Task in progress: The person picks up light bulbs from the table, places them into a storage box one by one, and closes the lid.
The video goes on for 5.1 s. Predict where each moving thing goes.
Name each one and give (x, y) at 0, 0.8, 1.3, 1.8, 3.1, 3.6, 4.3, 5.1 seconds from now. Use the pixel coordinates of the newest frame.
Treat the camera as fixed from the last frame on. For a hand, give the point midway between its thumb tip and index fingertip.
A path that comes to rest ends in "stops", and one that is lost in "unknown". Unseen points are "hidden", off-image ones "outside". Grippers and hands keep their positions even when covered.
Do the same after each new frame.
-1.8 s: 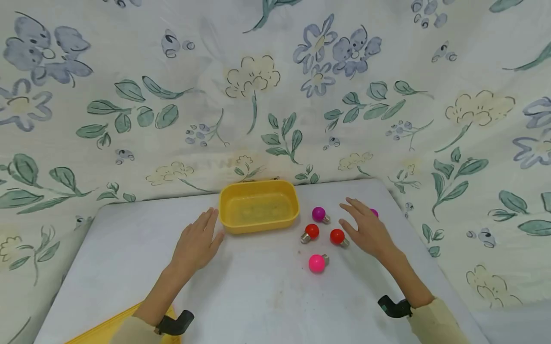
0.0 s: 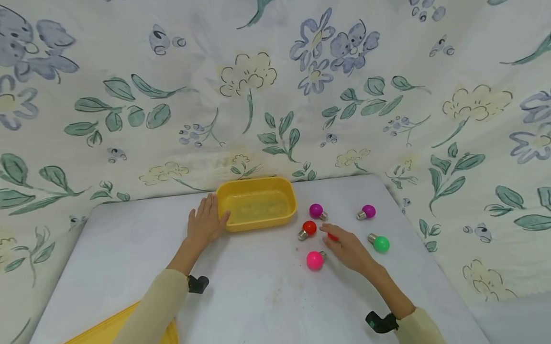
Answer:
pink light bulb: (315, 260) (315, 260) (312, 259) (311, 261) (280, 225) (266, 209) (252, 205) (242, 213)
right hand: (307, 234) (309, 259) (305, 260) (297, 259) (265, 226) (252, 209) (237, 206) (228, 212)

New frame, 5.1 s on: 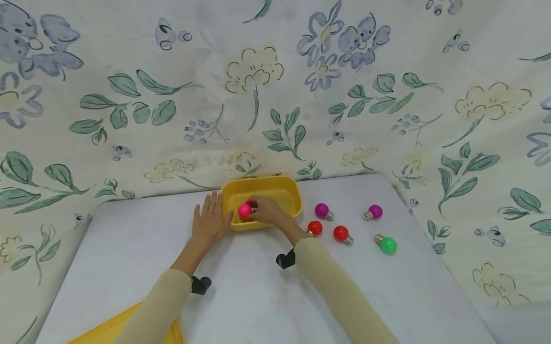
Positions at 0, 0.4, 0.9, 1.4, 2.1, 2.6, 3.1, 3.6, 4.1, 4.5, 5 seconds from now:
right hand: (232, 210) (232, 211) (233, 212) (233, 212) (231, 211) (236, 204) (266, 203) (313, 214) (327, 226) (326, 231) (327, 233)

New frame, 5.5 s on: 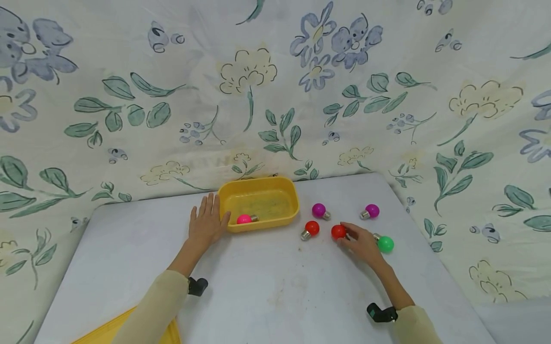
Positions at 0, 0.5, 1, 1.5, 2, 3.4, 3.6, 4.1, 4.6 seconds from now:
red light bulb: (339, 232) (330, 218) (302, 200) (276, 196) (262, 199) (259, 210) stops
right hand: (325, 231) (315, 216) (288, 200) (263, 195) (248, 199) (246, 208) (246, 208) (246, 207) (258, 196)

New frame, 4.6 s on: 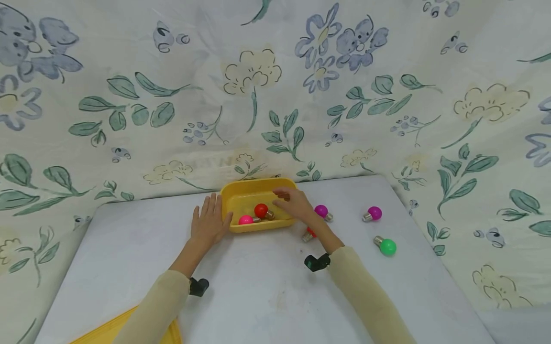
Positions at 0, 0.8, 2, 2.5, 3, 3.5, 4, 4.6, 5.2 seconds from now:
purple light bulb: (322, 212) (322, 212) (319, 207) (303, 195) (284, 192) (275, 197) (274, 200) (274, 204) (274, 205)
right hand: (260, 196) (304, 199) (304, 205) (289, 194) (270, 191) (260, 196) (260, 198) (259, 203) (260, 204)

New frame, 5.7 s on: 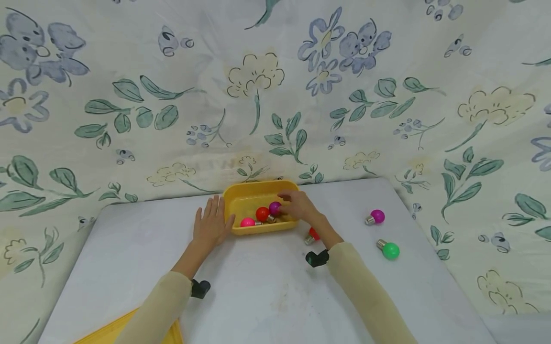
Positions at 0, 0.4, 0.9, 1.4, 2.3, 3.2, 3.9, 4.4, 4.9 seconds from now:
red light bulb: (313, 235) (313, 235) (313, 235) (313, 235) (315, 232) (317, 233) (316, 228) (312, 212) (298, 197)
right hand: (265, 201) (278, 200) (292, 211) (298, 221) (299, 229) (301, 231) (301, 225) (298, 210) (283, 195)

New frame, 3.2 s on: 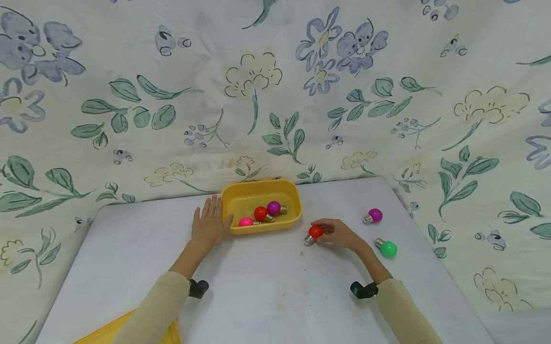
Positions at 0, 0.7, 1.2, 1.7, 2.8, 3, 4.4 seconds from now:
red light bulb: (315, 232) (314, 227) (310, 212) (296, 197) (278, 191) (276, 192) (273, 194)
right hand: (300, 230) (299, 225) (296, 209) (281, 195) (264, 190) (262, 191) (260, 194)

